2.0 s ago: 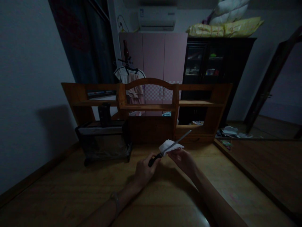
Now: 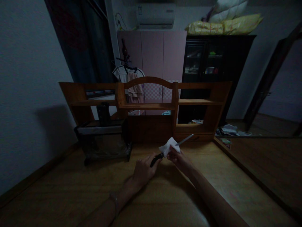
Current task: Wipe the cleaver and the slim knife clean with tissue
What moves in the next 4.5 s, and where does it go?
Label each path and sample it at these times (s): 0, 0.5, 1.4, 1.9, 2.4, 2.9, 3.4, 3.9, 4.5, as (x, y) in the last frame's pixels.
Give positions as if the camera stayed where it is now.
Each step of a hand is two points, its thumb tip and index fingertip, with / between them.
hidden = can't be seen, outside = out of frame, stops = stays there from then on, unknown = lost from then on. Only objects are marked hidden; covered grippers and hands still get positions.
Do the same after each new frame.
left hand: (160, 161)/(158, 158) (159, 160)/(158, 156) (160, 161)/(160, 156) (160, 160)/(161, 158) (163, 163)/(165, 161) stops
right hand: (171, 147)/(169, 149) (169, 154)/(169, 150) (168, 152)/(168, 151) (168, 151)/(168, 151) (170, 148)/(167, 153) (168, 151)/(166, 153) (167, 150)/(167, 154) (168, 151)/(167, 152) (166, 155)/(165, 154)

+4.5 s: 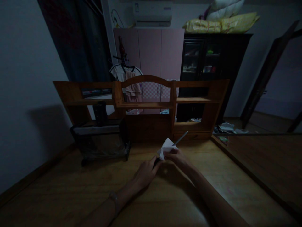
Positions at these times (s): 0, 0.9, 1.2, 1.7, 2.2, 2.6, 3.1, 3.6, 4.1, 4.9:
right hand: (165, 154)/(164, 153) (167, 151)/(165, 150) (167, 151)/(165, 149) (166, 152)/(165, 149) (169, 147)/(168, 147) (170, 146)/(168, 147) (169, 147)/(169, 147) (177, 147)/(174, 147) (179, 141)/(175, 139) (176, 142)/(174, 141)

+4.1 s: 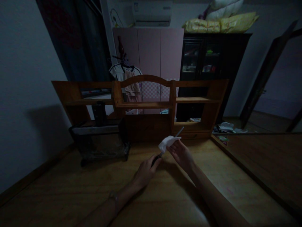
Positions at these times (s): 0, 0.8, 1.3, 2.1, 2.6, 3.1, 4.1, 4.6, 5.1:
right hand: (178, 140)/(174, 139) (176, 142)/(174, 140) (180, 139)/(176, 138) (181, 138)/(176, 139) (178, 140)/(174, 138) (178, 140)/(172, 141) (163, 157)/(163, 154) stops

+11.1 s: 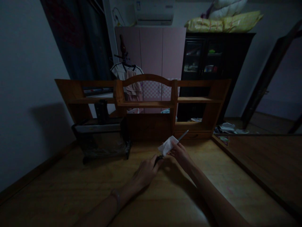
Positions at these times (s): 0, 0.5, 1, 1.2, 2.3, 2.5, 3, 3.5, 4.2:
right hand: (172, 142)/(170, 142) (171, 145)/(169, 141) (168, 149)/(167, 144) (167, 150)/(166, 144) (164, 155)/(165, 151) (164, 155)/(164, 151) (165, 152)/(165, 151) (174, 148)/(173, 152) (171, 143)/(168, 149)

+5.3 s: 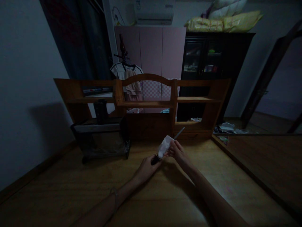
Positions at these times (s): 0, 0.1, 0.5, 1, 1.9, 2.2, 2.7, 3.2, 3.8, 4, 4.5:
slim knife with black handle: (168, 144) (167, 144) (168, 145) (168, 145) (168, 143) (166, 141) (162, 138) (165, 140) (169, 142) stops
right hand: (172, 143)/(168, 143) (168, 146)/(167, 142) (165, 153)/(164, 148) (164, 153)/(164, 148) (163, 156)/(162, 150) (164, 154)/(163, 149) (164, 155)/(163, 150) (162, 157)/(161, 156) (163, 154)/(163, 152) (163, 155)/(163, 153) (164, 152)/(164, 151)

